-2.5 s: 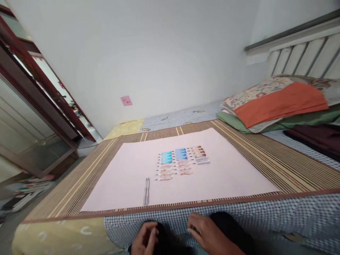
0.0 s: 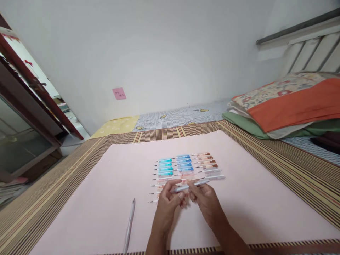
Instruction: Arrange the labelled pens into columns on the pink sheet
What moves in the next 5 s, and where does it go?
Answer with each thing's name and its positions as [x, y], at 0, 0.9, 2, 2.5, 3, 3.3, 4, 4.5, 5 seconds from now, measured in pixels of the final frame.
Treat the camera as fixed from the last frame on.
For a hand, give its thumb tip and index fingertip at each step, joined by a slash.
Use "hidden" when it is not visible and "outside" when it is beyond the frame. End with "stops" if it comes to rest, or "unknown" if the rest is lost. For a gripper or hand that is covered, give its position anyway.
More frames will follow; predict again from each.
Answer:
grey pen barrel: [191, 186] [195, 185] [200, 183] [208, 180] [212, 179] [213, 179] [177, 199] [178, 217] [178, 219]
white pen refill: hidden hidden hidden [188, 184] [188, 182] [184, 178] [175, 175] [186, 181] [197, 178]
left hand: [184, 191]/[181, 182] [179, 187]/[180, 192] [176, 184]/[176, 193] [175, 183]/[174, 190] [172, 182]/[171, 188] [170, 181]/[170, 185] [166, 180]/[168, 188] [176, 184]/[173, 190] [178, 188]/[177, 181]
right hand: [189, 183]/[191, 192] [189, 183]/[190, 192] [195, 183]/[191, 182] [201, 179]/[198, 178] [204, 178]/[202, 176] [204, 179]/[207, 178] [170, 198]/[173, 200] [193, 181]/[192, 174] [212, 171]/[209, 172]

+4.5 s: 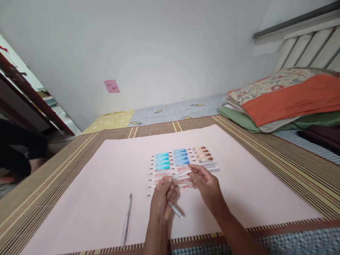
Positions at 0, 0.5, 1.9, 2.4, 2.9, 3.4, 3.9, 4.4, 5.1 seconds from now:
grey pen barrel: [175, 210] [175, 211] [172, 214] [172, 214] [173, 214] [169, 212] stops
translucent pen front section: [171, 178] [174, 179] [209, 172] stops
white pen refill: [183, 174] [193, 171] [206, 170] [207, 169] [208, 169] [218, 175] [213, 178] [211, 176] [208, 176]
left hand: [173, 177]/[170, 184] [175, 182]/[174, 175] [176, 181]/[178, 178] [175, 181]/[178, 178] [175, 181]/[178, 178] [171, 179]/[175, 177] stops
right hand: [189, 174]/[188, 167] [208, 164]/[205, 165] [221, 173]/[216, 174] [219, 170]/[218, 174] [220, 173]/[217, 174] [228, 160]/[220, 167] [222, 177]/[220, 179] [220, 174]/[220, 179] [216, 174]/[218, 178]

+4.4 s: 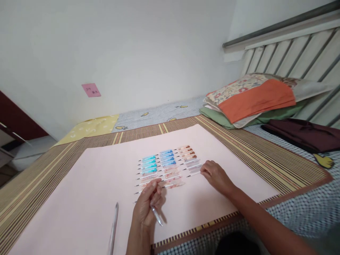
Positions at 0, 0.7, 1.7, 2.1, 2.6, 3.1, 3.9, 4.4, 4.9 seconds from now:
grey pen barrel: [157, 215] [156, 216] [171, 200] [200, 175] [198, 174] [198, 173] stops
left hand: [157, 182]/[161, 180] [156, 182]/[160, 179] [149, 179]/[158, 174] [141, 179]/[147, 174] [142, 179]/[148, 175] [141, 180]/[147, 175] [142, 179]/[146, 175] [135, 210]/[135, 210] unknown
right hand: [203, 171]/[204, 175] [200, 171]/[202, 175] [176, 204]/[177, 206] [205, 173]/[203, 176] [205, 171]/[203, 174] [204, 169]/[201, 172] [202, 193]/[199, 195] unknown

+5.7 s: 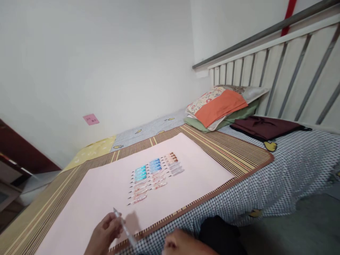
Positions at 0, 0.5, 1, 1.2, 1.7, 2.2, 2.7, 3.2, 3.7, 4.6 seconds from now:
grey pen barrel: [125, 228] [156, 182] [167, 177] [168, 177] [167, 177] [166, 178] [166, 178] [167, 177] [167, 178] [174, 173]
left hand: [123, 215]/[121, 220] [149, 181]/[150, 179] [155, 180]/[156, 182] [155, 178]/[156, 185] [152, 180]/[153, 181] [153, 179]/[154, 184] [151, 178]/[153, 184] [153, 178]/[154, 178] [153, 179]/[154, 181] [144, 180]/[145, 181]
right hand: [164, 249]/outside [159, 179]/[162, 181] [160, 175]/[162, 184] [159, 176]/[162, 184] [159, 175]/[160, 182] [159, 176]/[160, 182] [159, 176]/[159, 181] [159, 176]/[159, 181] [161, 176]/[159, 179] [167, 171]/[168, 174]

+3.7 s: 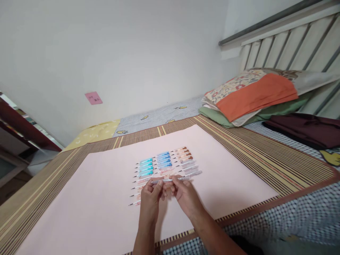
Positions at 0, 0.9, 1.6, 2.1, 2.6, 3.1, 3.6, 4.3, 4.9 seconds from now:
grey pen barrel: [180, 178] [188, 173] [166, 199] [168, 206] [169, 210] [163, 211] [158, 211] stops
translucent pen front section: hidden [152, 181] [152, 179] [159, 180] [165, 181] [167, 181] [164, 181] stops
white pen refill: hidden [165, 178] [161, 174] [176, 174] [183, 172] [192, 175] [192, 175] [193, 175] [202, 183]
left hand: [163, 181]/[163, 182] [151, 179]/[151, 179] [151, 178]/[152, 179] [162, 181]/[163, 177] [165, 183]/[166, 181] [161, 182]/[167, 178] [154, 180]/[160, 179] [154, 180]/[159, 179] [151, 180]/[157, 178]
right hand: [174, 177]/[171, 180] [181, 171]/[180, 174] [157, 201]/[161, 197] [183, 170]/[182, 172] [183, 173]/[181, 171] [196, 175]/[192, 175] [202, 176]/[198, 177] [201, 176]/[199, 177] [205, 166]/[200, 171]

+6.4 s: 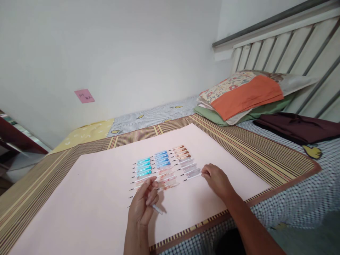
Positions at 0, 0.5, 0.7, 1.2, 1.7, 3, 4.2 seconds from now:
grey pen barrel: [157, 209] [158, 208] [160, 205] [171, 195] [196, 179] [195, 179] [198, 179]
left hand: [151, 180]/[156, 178] [151, 179]/[156, 178] [145, 176]/[155, 175] [146, 174]/[160, 173] [145, 177]/[151, 174] stops
right hand: [205, 173]/[204, 176] [204, 173]/[204, 176] [193, 175]/[194, 177] [170, 197]/[167, 196] [204, 177]/[202, 180] [205, 176]/[199, 179] [213, 177]/[205, 175]

